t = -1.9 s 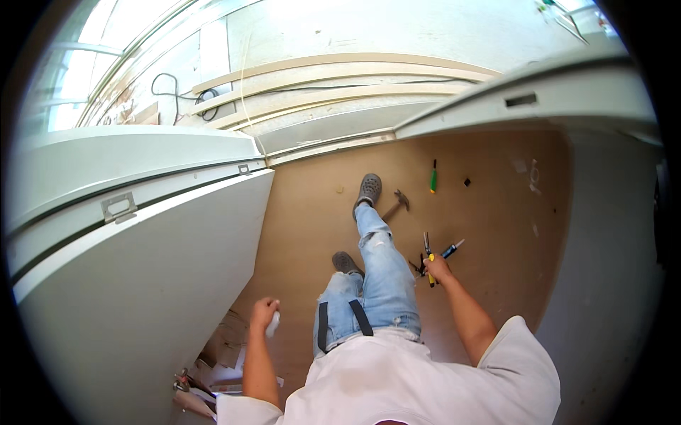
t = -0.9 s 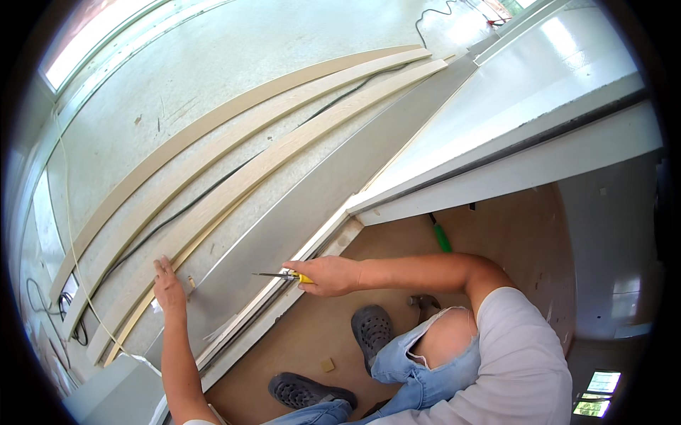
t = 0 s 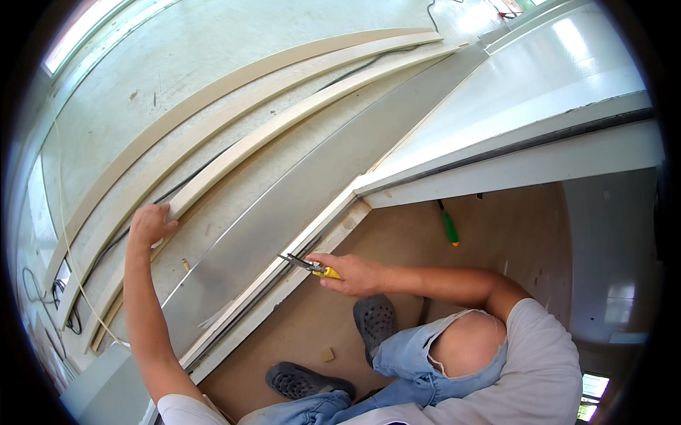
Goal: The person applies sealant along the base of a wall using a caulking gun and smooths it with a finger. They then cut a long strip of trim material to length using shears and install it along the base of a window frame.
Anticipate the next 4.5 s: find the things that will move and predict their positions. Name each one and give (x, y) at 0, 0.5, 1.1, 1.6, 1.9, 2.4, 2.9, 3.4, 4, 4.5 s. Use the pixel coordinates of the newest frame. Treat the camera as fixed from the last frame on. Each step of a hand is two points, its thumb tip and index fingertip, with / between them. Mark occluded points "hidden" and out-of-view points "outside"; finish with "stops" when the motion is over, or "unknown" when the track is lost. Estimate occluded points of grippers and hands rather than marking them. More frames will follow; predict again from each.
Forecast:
yellow-handled shears: (313, 267) (322, 259) (325, 252) (315, 199) (335, 145) (349, 142) (366, 205) (360, 209) (353, 198) (335, 168)
crumpled white tissue: (156, 243) (148, 251) (173, 223) (203, 194) (238, 176) (292, 188) (264, 213) hidden hidden (221, 170)
wide beige trim board with yellow backing: (271, 130) (212, 142) stops
thin beige trim strip: (115, 308) (115, 308) (217, 208) (183, 232) (171, 257) (237, 265) (313, 204) (432, 215) (428, 209) (428, 178)
left hand: (170, 224)/(163, 211) (176, 225)/(171, 220) (252, 172)/(250, 166) (241, 162)/(244, 165) (274, 158)/(277, 160) (334, 178)/(333, 175) (305, 190)/(303, 192) (308, 196)/(299, 194) (301, 191)/(294, 189) (281, 159)/(274, 152)
right hand: (323, 282)/(310, 257) (331, 275)/(318, 249) (327, 267)/(316, 256) (312, 208)/(309, 205) (320, 148)/(318, 144) (339, 151)/(338, 144) (361, 216)/(362, 216) (371, 231)/(374, 238) (343, 209)/(346, 217) (322, 174)/(324, 181)

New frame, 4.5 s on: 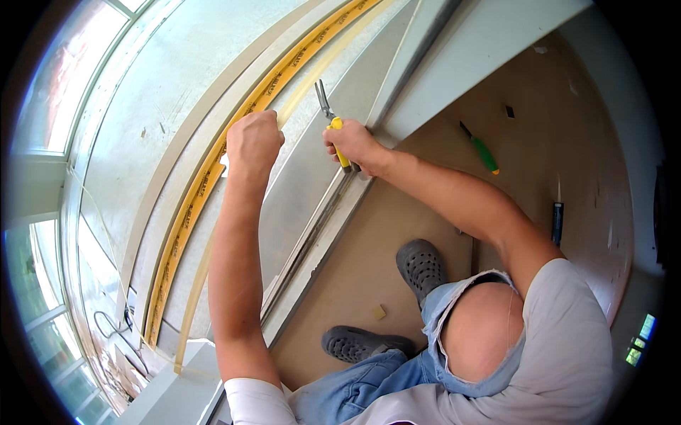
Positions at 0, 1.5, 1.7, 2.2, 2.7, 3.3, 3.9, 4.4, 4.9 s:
yellow-handled shears: (334, 125) (286, 131) (297, 136) (322, 159) (302, 135) (315, 126) (441, 216) (434, 226) (434, 226)
crumpled white tissue: (225, 165) (176, 214) (177, 212) hidden hidden (171, 208) (283, 247) (337, 235) (306, 348)
thin beige trim strip: (283, 115) (223, 164) (228, 166) (236, 161) (231, 160) (191, 197) (305, 223) (317, 221) (365, 264)
left hand: (276, 135)/(267, 131) (217, 180)/(211, 178) (218, 181)/(215, 179) (219, 181)/(224, 171) (219, 177)/(223, 164) (212, 169)/(215, 150) (358, 220)/(370, 181) (389, 226)/(382, 219) (326, 317)/(317, 306)
right hand: (324, 135)/(327, 141) (290, 147)/(307, 145) (300, 152)/(317, 149) (319, 171)/(335, 170) (298, 151)/(307, 145) (308, 143)/(326, 144) (442, 223)/(444, 190) (513, 148)/(491, 139) (485, 107)/(477, 107)

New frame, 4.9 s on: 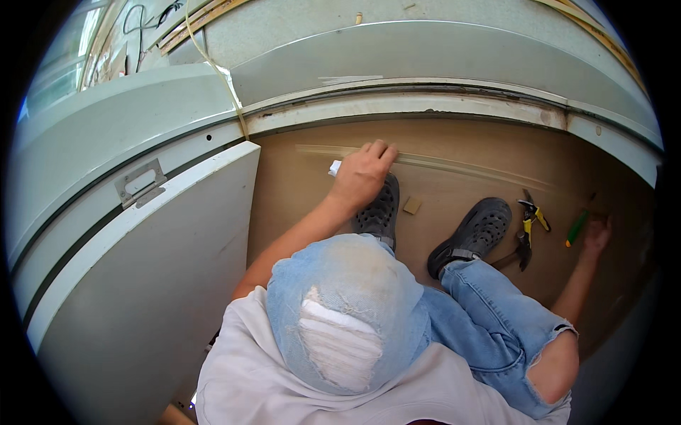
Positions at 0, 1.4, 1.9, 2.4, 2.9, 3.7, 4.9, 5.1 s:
crumpled white tissue: (335, 168) (310, 174) (311, 171) (311, 175) hidden hidden hidden hidden
thin beige trim strip: (447, 166) (459, 121) (456, 119) (460, 118) (458, 118) (465, 122) (449, 118) (433, 120)
left hand: (389, 163)/(396, 146) (299, 147)/(289, 129) (300, 146)/(291, 127) (301, 150)/(293, 126) (313, 154)/(310, 127) (325, 157)/(321, 126) (330, 157)/(328, 123) (331, 160)/(333, 126)
right hand: (611, 222)/(608, 213) (532, 150)/(550, 139) (534, 154)/(548, 133) (530, 155)/(546, 132) (532, 154)/(546, 130) (564, 144)/(571, 135) (534, 155)/(549, 133) (532, 156)/(549, 135)

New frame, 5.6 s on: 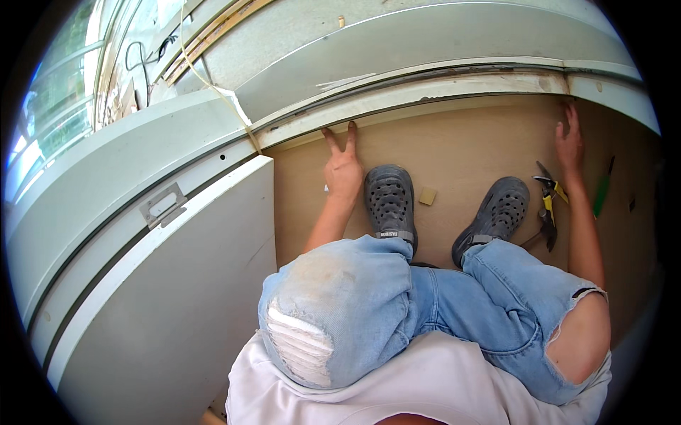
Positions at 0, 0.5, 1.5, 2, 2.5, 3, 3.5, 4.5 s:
yellow-handled shears: (549, 191) (549, 191) (549, 191) (546, 194) (554, 192) (554, 147) (545, 45) hidden
crumpled white tissue: (327, 188) (327, 190) (296, 89) outside outside (390, 110) (387, 119) (383, 135)
thin beige trim strip: (420, 109) (451, 123) outside outside outside stops
left hand: (349, 158)/(353, 123) (351, 162)/(351, 132) (294, 48)/(282, 39) outside outside (418, 76)/(410, 84) (353, 193)/(350, 195) (435, 130)/(432, 132)
right hand: (562, 123)/(572, 104) (577, 124)/(582, 117) (557, 157)/(568, 139) (531, 214)/(561, 195) (543, 210)/(565, 195) (532, 168)/(531, 146) (513, 75)/(506, 39) unknown

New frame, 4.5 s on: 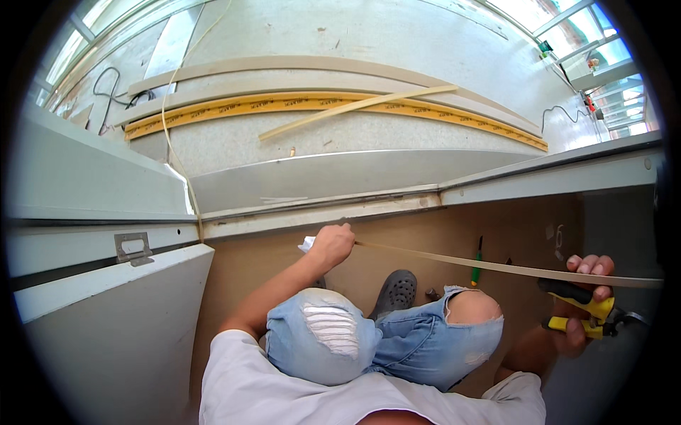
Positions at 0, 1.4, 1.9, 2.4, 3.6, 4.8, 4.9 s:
yellow-handled shears: (596, 313) (402, 235) (383, 238) (398, 233) (451, 232) stops
crumpled white tissue: (306, 244) (239, 288) (227, 295) hidden hidden hidden hidden
thin beige trim strip: (511, 269) (345, 226) (325, 228) (389, 215) (390, 215) (384, 215) (384, 215)
left hand: (346, 241)/(342, 243) (254, 260)/(247, 242) (238, 268)/(228, 248) (232, 262)/(225, 245) (215, 247)/(211, 249) stops
right hand: (568, 328)/(594, 293) (401, 243)/(395, 224) (382, 249)/(380, 238) (395, 246)/(389, 231) (449, 239)/(449, 245) (442, 239)/(449, 245) (442, 239)/(450, 247)

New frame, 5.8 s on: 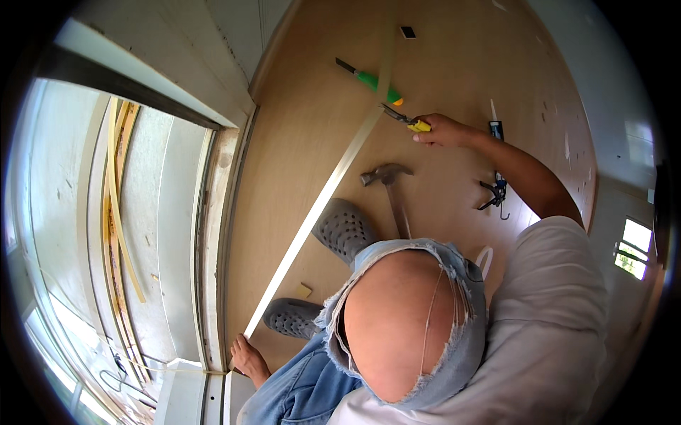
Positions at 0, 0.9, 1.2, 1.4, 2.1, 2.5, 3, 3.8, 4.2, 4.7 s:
yellow-handled shears: (411, 122) (404, 124) (408, 123) (420, 132) (408, 152) (359, 158) (309, 167) stops
thin beige trim strip: (354, 149) (355, 149) (358, 155) (329, 215) (301, 214) (259, 213) (249, 239) (242, 229) (240, 232) (241, 212)
left hand: (245, 342)/(242, 337) (245, 342)/(242, 335) (245, 341)/(242, 334) (244, 341)/(241, 333) (245, 334)/(241, 333) (242, 336)/(231, 335) (241, 335)/(229, 337) (239, 327)/(221, 327) stops
right hand: (413, 138)/(411, 133) (402, 144)/(393, 136) (405, 142)/(398, 135) (414, 146)/(408, 143) (402, 161)/(398, 161) (366, 169)/(371, 148) (305, 112)/(303, 87) (311, 75)/(308, 62) (303, 92)/(300, 75) (295, 125)/(286, 98)

